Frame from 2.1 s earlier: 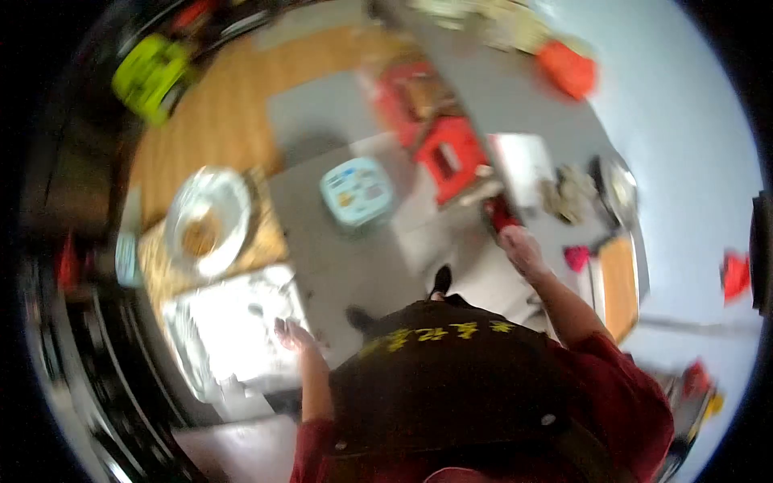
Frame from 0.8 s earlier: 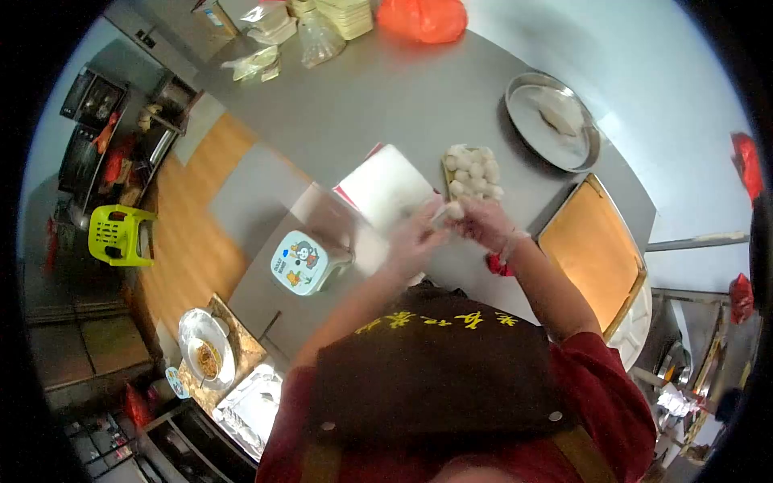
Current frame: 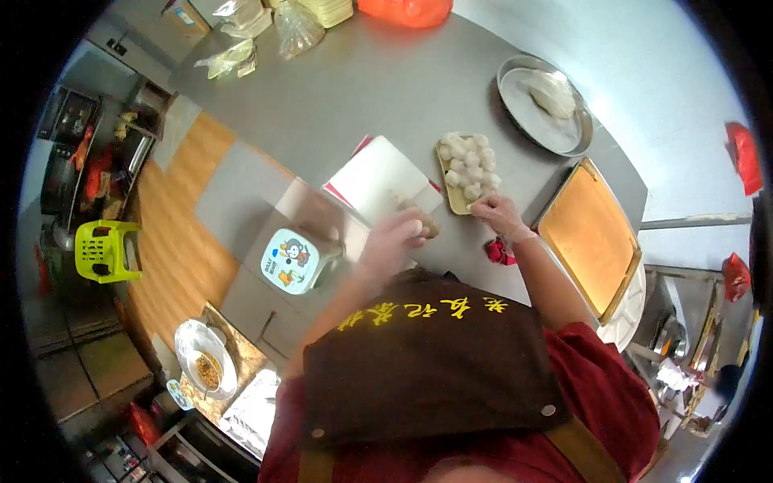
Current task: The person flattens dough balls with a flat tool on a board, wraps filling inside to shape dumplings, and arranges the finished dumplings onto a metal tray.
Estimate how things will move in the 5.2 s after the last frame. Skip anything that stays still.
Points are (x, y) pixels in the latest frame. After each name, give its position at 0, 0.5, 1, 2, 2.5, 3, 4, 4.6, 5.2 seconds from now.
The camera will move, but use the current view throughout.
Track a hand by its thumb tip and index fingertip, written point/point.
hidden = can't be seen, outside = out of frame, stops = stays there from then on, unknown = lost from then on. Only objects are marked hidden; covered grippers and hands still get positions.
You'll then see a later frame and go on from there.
white dough press with wooden handle: (382, 182) (382, 182) (382, 182) (359, 169) (387, 184) (388, 184) (381, 182) (352, 172) (351, 164)
white dough ball: (423, 229) (425, 219) (407, 217) hidden hidden hidden hidden (377, 188) (377, 188)
left hand: (418, 226)/(426, 218) (435, 227)/(435, 207) (408, 218)/(415, 208) (370, 195)/(362, 188) (402, 193)/(399, 174) (403, 185)/(394, 161) (413, 247)/(407, 243) (408, 249)/(407, 236) (354, 188)/(331, 185)
right hand: (473, 208)/(478, 211) (429, 228)/(433, 220) (473, 208)/(473, 201) (370, 160)/(383, 155) (393, 209)/(410, 199) (407, 220)/(413, 206) (402, 217)/(408, 206) (361, 156)/(373, 142) (348, 132)/(359, 123)

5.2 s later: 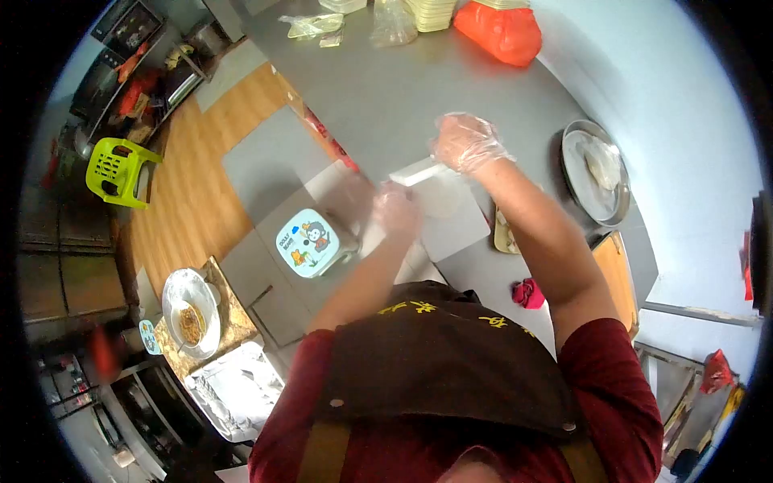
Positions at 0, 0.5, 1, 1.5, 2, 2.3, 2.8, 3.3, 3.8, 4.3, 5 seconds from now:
white dough press with wooden handle: (422, 173) (425, 174) (422, 175) (420, 188) (434, 195) (434, 195) (434, 195) (434, 195) (434, 195) (434, 195) (424, 181)
white dough ball: (438, 199) (441, 200) (434, 206) (426, 212) (271, 366) (251, 406) hidden hidden hidden hidden hidden
white dough ball: hidden hidden hidden hidden hidden hidden hidden hidden hidden (494, 220) (423, 234)
left hand: (413, 195)/(390, 184) (418, 191)/(399, 182) (423, 184)/(410, 178) (430, 214)/(428, 209) (267, 355)/(273, 350) (256, 394)/(256, 394) (281, 419)/(279, 412) (273, 338)/(270, 337) (365, 267)/(367, 264) (464, 247)/(462, 229) (431, 243)/(429, 222)
right hand: (439, 143)/(448, 138) (448, 146)/(448, 148) (438, 150)/(449, 141) (439, 173)/(459, 165) (412, 239)/(420, 211) (302, 288)/(297, 265) (292, 304)/(287, 286) (409, 279)/(419, 278) (504, 222)/(499, 210) (507, 215)/(500, 214) (452, 174)/(454, 166)

